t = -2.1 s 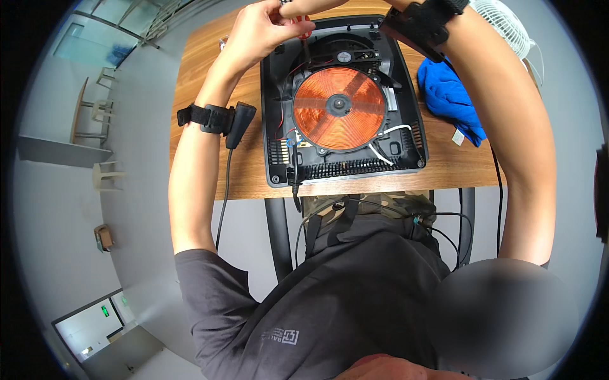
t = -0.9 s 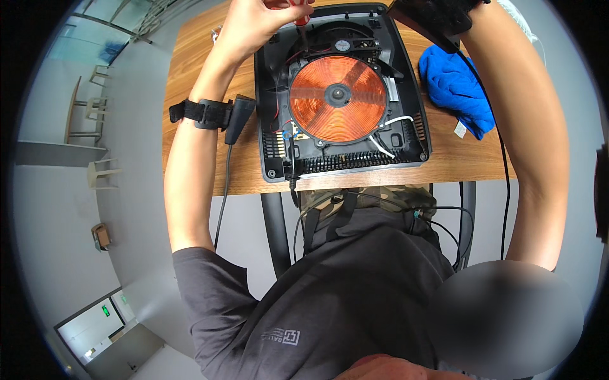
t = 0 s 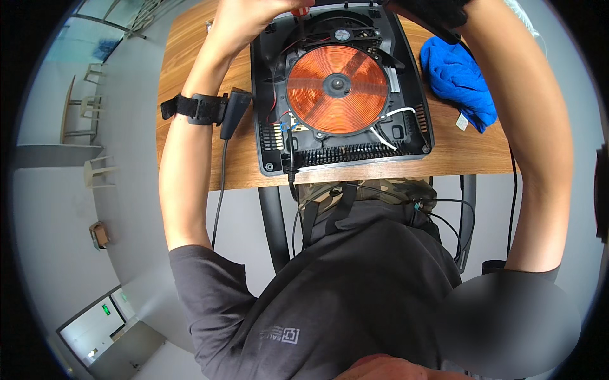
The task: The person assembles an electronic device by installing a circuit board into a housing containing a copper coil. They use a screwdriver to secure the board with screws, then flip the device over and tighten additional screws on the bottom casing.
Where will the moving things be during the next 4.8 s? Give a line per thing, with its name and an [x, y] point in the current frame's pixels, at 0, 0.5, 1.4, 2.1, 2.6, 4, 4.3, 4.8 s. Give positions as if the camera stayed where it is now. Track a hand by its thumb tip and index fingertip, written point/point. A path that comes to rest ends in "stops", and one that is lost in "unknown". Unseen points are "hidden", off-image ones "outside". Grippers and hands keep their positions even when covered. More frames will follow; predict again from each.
red and white screwdriver: [300, 12] [298, 17] [298, 16] [303, 12] [290, 15] [273, 8] outside [433, 6]
left hand: outside [310, 0]/outside [299, 2]/outside [305, 0]/outside [285, 9]/outside [301, 22]/[300, 13] [318, 41]/[315, 28] [327, 45]/[334, 31]
right hand: outside outside outside outside outside outside outside [446, 3]/[461, 5]

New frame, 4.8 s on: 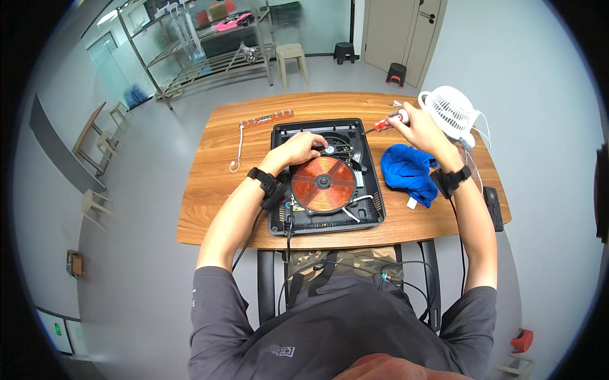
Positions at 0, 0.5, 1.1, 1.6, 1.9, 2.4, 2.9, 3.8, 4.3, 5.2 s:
red and white screwdriver: [384, 123] [396, 145] [393, 168] [389, 172] [386, 170] [384, 172] [383, 172] [379, 176] [378, 178] [380, 182]
left hand: [320, 156]/[325, 146] [310, 151]/[311, 148] [241, 183]/[239, 178] [230, 202]/[231, 197] [233, 189]/[231, 186] [235, 137]/[235, 128] [241, 131]/[240, 120] [239, 134]/[238, 131] [246, 135]/[245, 122] [237, 131]/[235, 124]
right hand: [391, 120]/[403, 117] [401, 154]/[411, 143] [399, 179]/[408, 162] [390, 188]/[400, 169] [386, 181]/[399, 170] [381, 182]/[396, 180] [377, 184]/[393, 184] [377, 185]/[388, 186] [378, 186]/[385, 189] [376, 163]/[392, 180]

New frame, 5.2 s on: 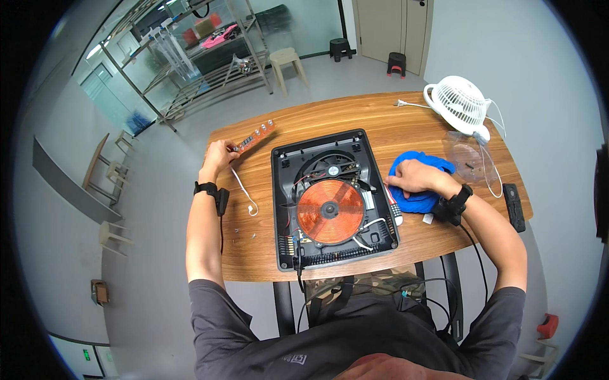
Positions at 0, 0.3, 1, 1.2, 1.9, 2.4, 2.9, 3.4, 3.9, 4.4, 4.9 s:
narrow orange circuit board with white cable: [253, 139] [290, 125] [329, 143] [328, 146] [330, 146] [322, 148] stops
left hand: [237, 156]/[234, 149] [267, 141]/[265, 130] [302, 157]/[301, 147] [302, 158]/[302, 147] [303, 158]/[300, 148] [281, 165]/[288, 149] [282, 164]/[285, 148] [285, 165]/[285, 150] stops
right hand: [386, 178]/[405, 193] [380, 145]/[383, 135] [357, 145]/[354, 135] [357, 145]/[354, 138] [357, 141]/[355, 135] [357, 141]/[356, 136] [356, 141]/[356, 136] [354, 146]/[353, 137] [358, 149]/[353, 137] stops

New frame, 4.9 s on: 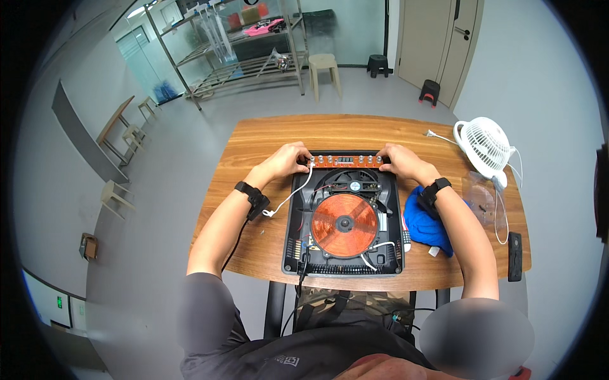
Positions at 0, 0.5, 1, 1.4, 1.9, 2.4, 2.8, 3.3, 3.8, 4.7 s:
left hand: [307, 171]/[308, 159] [305, 165]/[307, 160] [305, 168]/[306, 160] [303, 168]/[306, 160] [289, 181]/[292, 175] [289, 195]/[298, 184] [290, 198]/[299, 189] [291, 200]/[301, 190] [295, 200]/[302, 189] [299, 212]/[298, 202]

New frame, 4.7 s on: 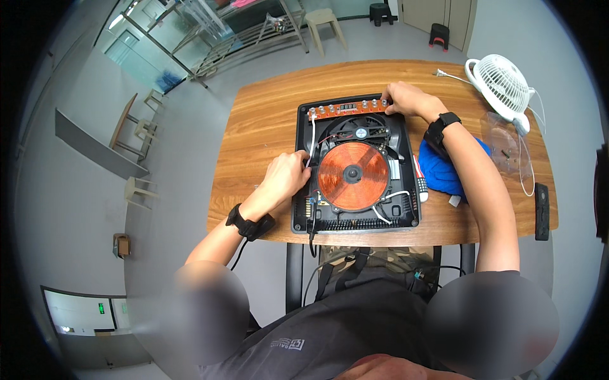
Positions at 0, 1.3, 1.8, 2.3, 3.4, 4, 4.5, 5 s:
narrow orange circuit board with white cable: [348, 108] [348, 108] [350, 108] [350, 108] [357, 101] stops
left hand: [306, 168]/[305, 159] [309, 159]/[303, 165] [309, 157]/[306, 165] [310, 169]/[306, 165] [317, 178]/[320, 174] [319, 177]/[319, 176] [322, 180]/[321, 178] [322, 182]/[320, 179]

